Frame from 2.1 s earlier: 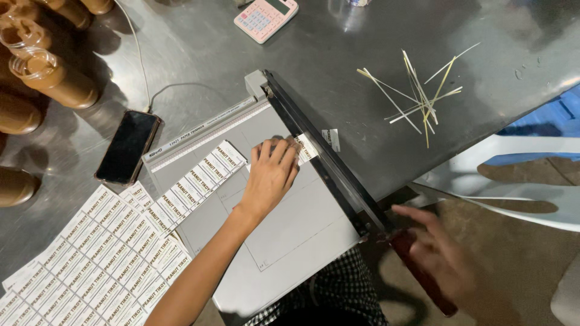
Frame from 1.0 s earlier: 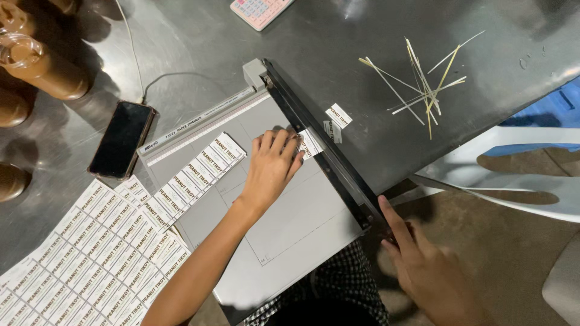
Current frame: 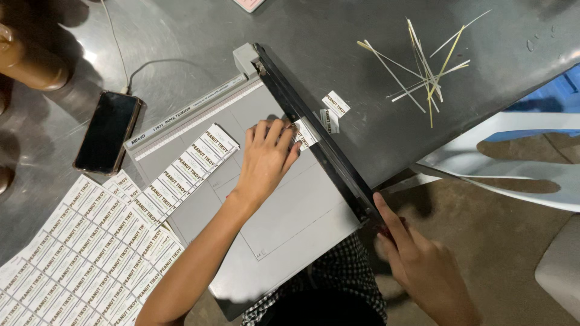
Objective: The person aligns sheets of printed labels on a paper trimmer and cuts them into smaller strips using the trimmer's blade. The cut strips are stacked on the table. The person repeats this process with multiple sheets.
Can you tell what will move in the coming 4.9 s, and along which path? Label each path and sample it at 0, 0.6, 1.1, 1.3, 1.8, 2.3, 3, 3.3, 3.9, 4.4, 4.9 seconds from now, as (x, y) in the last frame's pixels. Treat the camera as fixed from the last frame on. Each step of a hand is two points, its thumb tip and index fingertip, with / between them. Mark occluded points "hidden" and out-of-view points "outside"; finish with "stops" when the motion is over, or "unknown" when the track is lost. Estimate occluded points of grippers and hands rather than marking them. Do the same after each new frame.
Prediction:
black trimmer blade arm with red handle: (343, 168) (342, 166) (356, 163) (357, 167) (357, 167) (350, 165) stops
right hand: (379, 242)/(378, 195) (376, 238)/(376, 193) (409, 217)/(403, 180) (369, 157)/(375, 125) (382, 126)/(384, 105) (386, 243)/(389, 197) (378, 241)/(380, 194) stops

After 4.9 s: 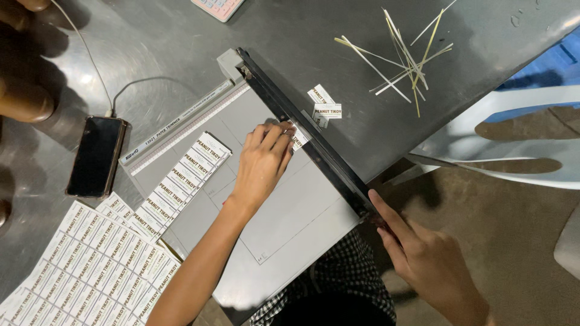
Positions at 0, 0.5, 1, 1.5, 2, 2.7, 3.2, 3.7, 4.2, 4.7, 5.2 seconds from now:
right hand: (382, 237)/(375, 192) (389, 237)/(388, 188) (342, 163)/(348, 133) (366, 120)/(364, 102) (372, 242)/(373, 186) (375, 243)/(365, 194) (374, 241)/(365, 195) (375, 241)/(367, 193) (376, 239)/(367, 192) (374, 239)/(366, 192) (371, 235)/(365, 190)

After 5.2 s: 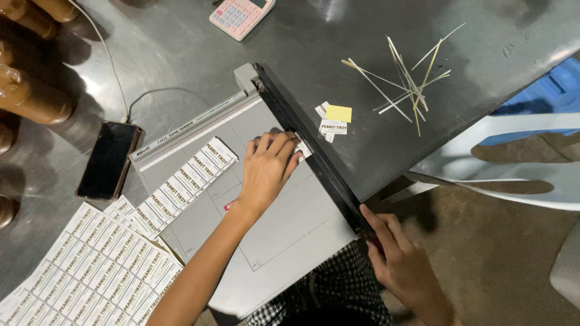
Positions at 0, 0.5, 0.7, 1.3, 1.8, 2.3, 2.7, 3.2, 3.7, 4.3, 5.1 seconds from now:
black trimmer blade arm with red handle: (338, 177) (345, 172) (345, 173) (345, 173) (345, 173) (341, 169) (337, 166) (335, 166) (334, 167) (333, 168) (338, 170)
strip of printed labels: (187, 185) (187, 185) (187, 185) (188, 185) (184, 189) (256, 172) (263, 160) (262, 160) (261, 159) (261, 160) (269, 154)
left hand: (298, 155)/(294, 145) (297, 157)/(301, 140) (296, 156)/(301, 133) (225, 179)/(215, 154) (216, 178)/(181, 151) (288, 171)/(271, 148) (294, 157)/(287, 138) (293, 156)/(287, 137) (293, 156)/(286, 136) (294, 156)/(286, 136) (290, 157)/(288, 145)
right hand: (367, 247)/(362, 203) (390, 233)/(381, 191) (398, 199)/(380, 170) (316, 151)/(312, 130) (348, 136)/(343, 111) (364, 239)/(365, 182) (366, 230)/(361, 179) (366, 232)/(359, 185) (364, 233)/(358, 187) (362, 233)/(359, 190) (373, 234)/(364, 191)

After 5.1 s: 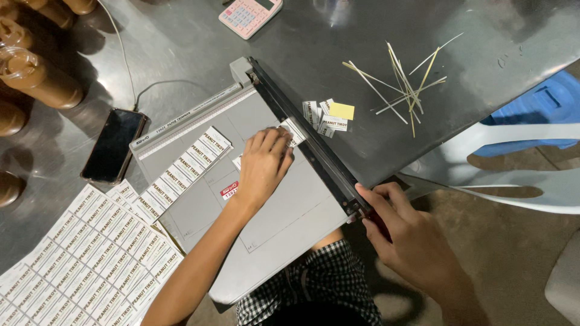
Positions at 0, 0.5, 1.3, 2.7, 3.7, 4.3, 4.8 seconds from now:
black trimmer blade arm with red handle: (335, 165) (335, 164) (335, 163) (336, 166) (336, 166) (323, 163) (323, 163)
right hand: (367, 226)/(359, 184) (363, 228)/(358, 186) (362, 228)/(356, 187) (379, 241)/(375, 199) (375, 241)/(373, 206) (378, 177)/(371, 155) (329, 108)/(331, 100)

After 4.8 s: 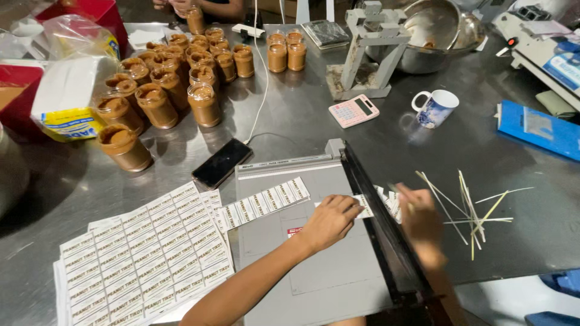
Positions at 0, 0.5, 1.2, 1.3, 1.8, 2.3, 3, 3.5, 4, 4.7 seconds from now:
black trimmer blade arm with red handle: (388, 226) (388, 226) (412, 242) (411, 242) (405, 240) (403, 239) (403, 241) (402, 246) stops
strip of printed labels: (344, 209) (348, 207) (357, 209) stops
left hand: (352, 219)/(360, 209) (357, 215)/(358, 202) (361, 216)/(364, 203) (361, 215)/(363, 203) (360, 215)/(363, 203) (361, 213)/(364, 202) (362, 215)/(365, 204) (359, 214)/(364, 203) (361, 215)/(366, 204) (364, 215)/(366, 204)
right hand: (399, 198)/(402, 192) (474, 293)/(452, 264) (420, 302)/(423, 262) (419, 303)/(422, 263) (416, 307)/(420, 265) (413, 306)/(418, 266) (420, 314)/(426, 275) (384, 219)/(382, 211) (387, 212)/(385, 202) (412, 318)/(429, 272)

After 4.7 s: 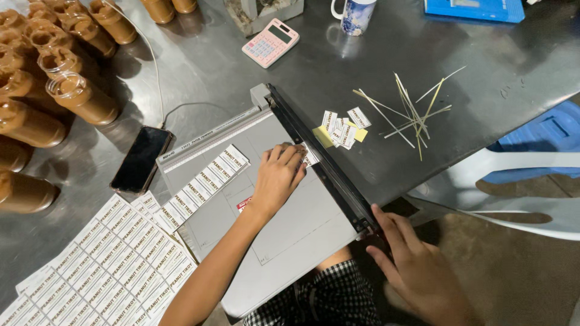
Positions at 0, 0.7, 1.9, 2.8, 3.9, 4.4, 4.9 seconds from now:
strip of printed labels: (298, 162) (298, 161) (301, 158) (309, 158) stops
right hand: (371, 249)/(376, 200) (375, 245)/(373, 204) (362, 181)/(364, 157) (370, 252)/(378, 197) (380, 249)/(376, 210) (375, 248)/(373, 213) (402, 192)/(396, 173)

